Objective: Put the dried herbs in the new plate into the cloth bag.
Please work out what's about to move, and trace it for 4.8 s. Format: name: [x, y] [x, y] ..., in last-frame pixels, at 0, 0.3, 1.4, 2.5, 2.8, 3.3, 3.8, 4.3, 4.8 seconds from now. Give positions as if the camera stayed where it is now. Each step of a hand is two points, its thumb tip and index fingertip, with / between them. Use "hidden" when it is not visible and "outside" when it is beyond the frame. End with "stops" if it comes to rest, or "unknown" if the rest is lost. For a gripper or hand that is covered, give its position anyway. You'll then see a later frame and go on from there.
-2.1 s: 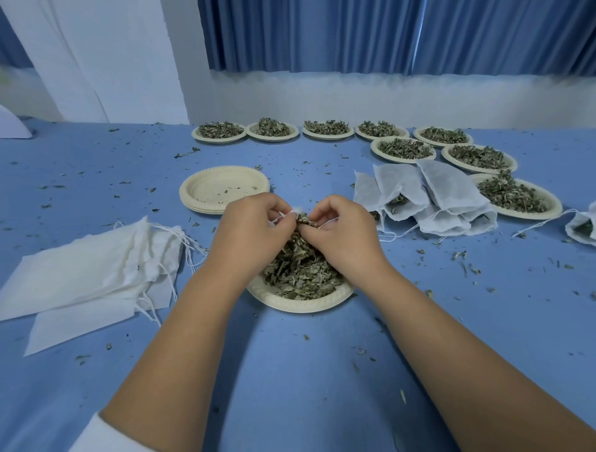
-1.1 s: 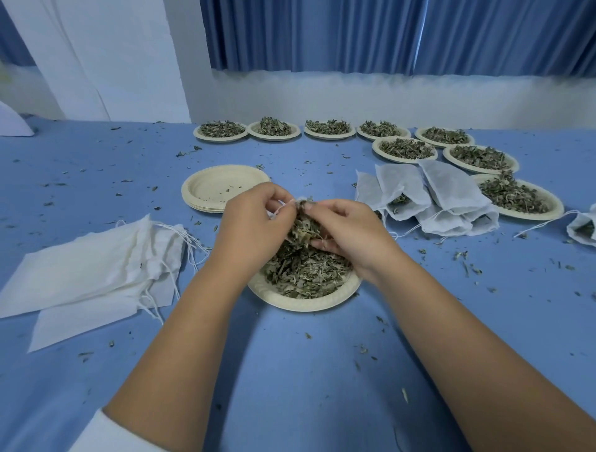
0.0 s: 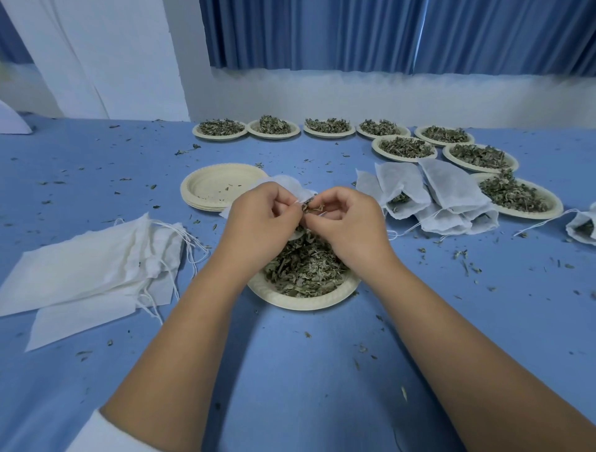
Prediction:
white cloth drawstring bag: [283, 188] [294, 193] [310, 220] [288, 218] [278, 209] [279, 211] [276, 209] [283, 223] [285, 233]
dried green herbs: [304, 261] [303, 263] [304, 273] [299, 264] [293, 260] [292, 262] [300, 213] [299, 206] [303, 226]
left hand: [294, 205]/[297, 210] [295, 206]/[300, 212] [312, 212]/[313, 215] [276, 205]/[275, 208] [265, 191]/[261, 199] [265, 194]/[261, 201] [262, 194]/[262, 199] [274, 208]/[282, 212] [289, 210]/[291, 214]
right hand: [299, 217]/[311, 206] [299, 217]/[305, 196] [302, 213]/[296, 213] [298, 244]/[309, 225] [266, 264]/[282, 228] [279, 250]/[276, 240] [295, 213]/[303, 203] [296, 209]/[304, 202] [296, 234]/[298, 230]

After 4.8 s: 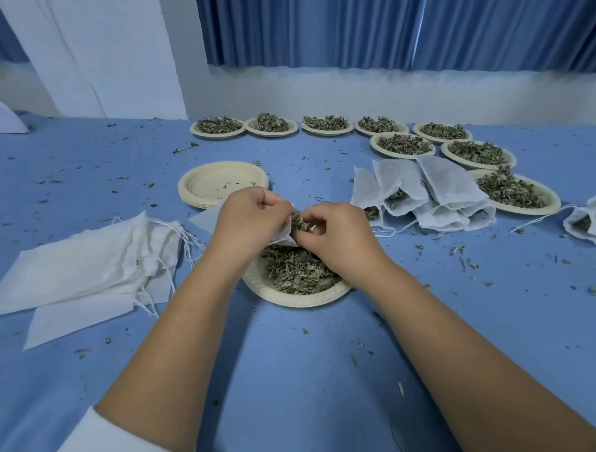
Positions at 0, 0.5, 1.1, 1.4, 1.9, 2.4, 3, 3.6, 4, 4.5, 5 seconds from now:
white cloth drawstring bag: [282, 230] [284, 228] [294, 226] [293, 217] [295, 223] [291, 221] [286, 217] [271, 213] [272, 203] [281, 227] [281, 225]
dried green herbs: [300, 224] [302, 267] [302, 267] [302, 267] [302, 267] [302, 267] [296, 262] [294, 259] [294, 228] [302, 204] [305, 225]
left hand: [286, 207]/[289, 212] [288, 208]/[292, 212] [300, 202]/[301, 206] [285, 202]/[291, 203] [296, 205]/[299, 208] [282, 200]/[290, 201] [271, 196]/[278, 196] [257, 190]/[258, 193] [254, 184]/[256, 185] [277, 199]/[284, 199] [282, 205]/[289, 206]
right hand: [293, 232]/[295, 228] [294, 218]/[291, 219] [291, 217]/[299, 217] [293, 209]/[295, 212] [292, 218]/[294, 216] [295, 213]/[294, 225] [282, 271]/[282, 244] [285, 253]/[282, 242] [285, 226]/[289, 214] [299, 198]/[307, 186] [299, 227]/[295, 218]

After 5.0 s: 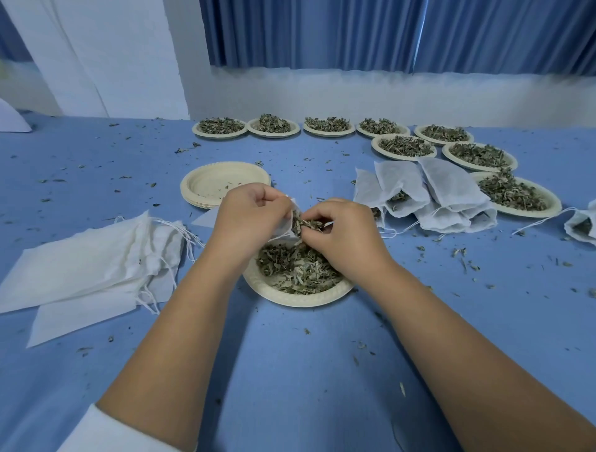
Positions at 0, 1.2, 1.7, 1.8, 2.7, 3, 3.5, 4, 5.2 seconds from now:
white cloth drawstring bag: [283, 226] [288, 225] [297, 213] [294, 222] [286, 217] [286, 219] [291, 214] [299, 225] [304, 232]
dried green herbs: [307, 226] [301, 233] [300, 269] stops
left hand: [285, 205]/[292, 206] [283, 205]/[290, 208] [304, 217]/[308, 220] [290, 208]/[296, 210] [278, 193]/[282, 200] [278, 194]/[283, 201] [276, 197]/[281, 205] [301, 207]/[306, 211] [309, 216]/[312, 222]
right hand: [301, 228]/[297, 218] [293, 217]/[306, 206] [296, 227]/[299, 221] [295, 215]/[295, 216] [310, 218]/[298, 206] [298, 212]/[306, 209] [291, 225]/[302, 202] [295, 231]/[295, 217] [294, 236]/[295, 216]

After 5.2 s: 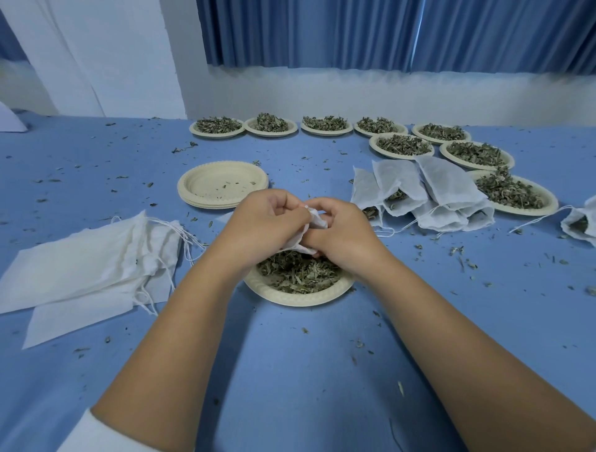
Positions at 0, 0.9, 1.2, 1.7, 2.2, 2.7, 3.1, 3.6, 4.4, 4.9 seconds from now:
white cloth drawstring bag: [302, 231] [283, 209] [285, 209] [282, 209] [273, 205] [281, 217] [283, 227] [285, 232] [287, 230] [281, 226]
dried green herbs: [299, 272] [299, 272] [291, 263] [296, 254] [303, 242] [306, 208] [310, 214] [311, 227] [311, 223] [300, 229]
left hand: [307, 215]/[310, 221] [267, 192]/[274, 193] [270, 191]/[276, 192] [266, 191]/[274, 192] [254, 186]/[261, 189] [271, 190]/[279, 195] [282, 199]/[290, 203] [290, 205]/[294, 208] [291, 206]/[295, 213] [281, 204]/[288, 207]
right hand: [292, 235]/[293, 215] [284, 248]/[295, 233] [288, 284]/[282, 244] [289, 267]/[284, 235] [289, 247]/[286, 231] [304, 210]/[301, 193] [299, 216]/[302, 197] [301, 237]/[297, 226] [298, 222]/[303, 211] [308, 221]/[281, 209]

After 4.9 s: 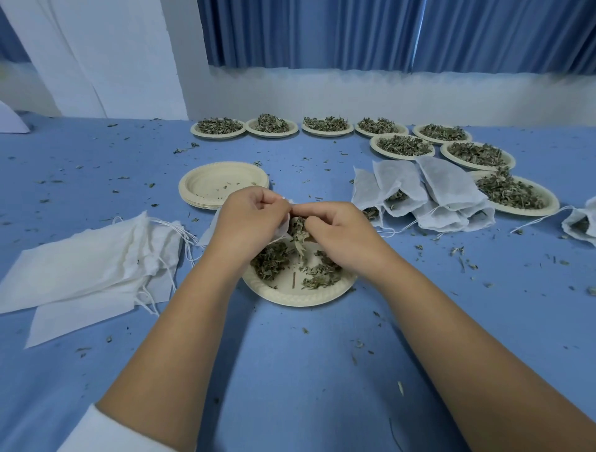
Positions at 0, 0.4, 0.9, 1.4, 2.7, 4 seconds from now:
white cloth drawstring bag: [281, 226] [225, 219] [220, 221] [298, 224] [312, 229] [286, 211]
dried green herbs: [300, 229] [308, 223] [299, 228] [301, 271] [301, 271] [276, 262]
left hand: [281, 204]/[288, 208] [294, 206]/[296, 208] [289, 203]/[293, 206] [293, 204]/[300, 211] [321, 212]/[327, 221] [271, 187]/[279, 191]
right hand: [308, 221]/[281, 209] [300, 216]/[301, 209] [303, 222]/[298, 211] [297, 222]/[299, 214] [306, 232]/[299, 232] [273, 270]/[258, 261]

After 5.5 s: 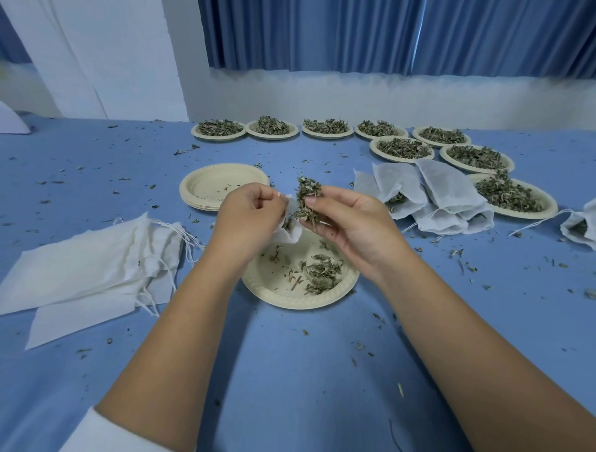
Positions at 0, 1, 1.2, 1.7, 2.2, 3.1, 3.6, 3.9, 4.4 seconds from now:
dried green herbs: [308, 201] [302, 229] [302, 230] [307, 229] [301, 229] [319, 275] stops
left hand: [284, 195]/[288, 200] [288, 210]/[297, 212] [292, 208]/[298, 213] [295, 211]/[303, 213] [287, 208]/[296, 214] [289, 206]/[298, 211] [273, 198]/[281, 204] [265, 197]/[271, 200] [284, 202]/[289, 206]
right hand: [306, 203]/[304, 197] [299, 227]/[292, 238] [301, 224]/[285, 221] [300, 229]/[310, 221] [305, 229]/[294, 216] [295, 223]/[288, 228] [309, 207]/[306, 212] [291, 235]/[298, 236] [297, 238]/[304, 245]

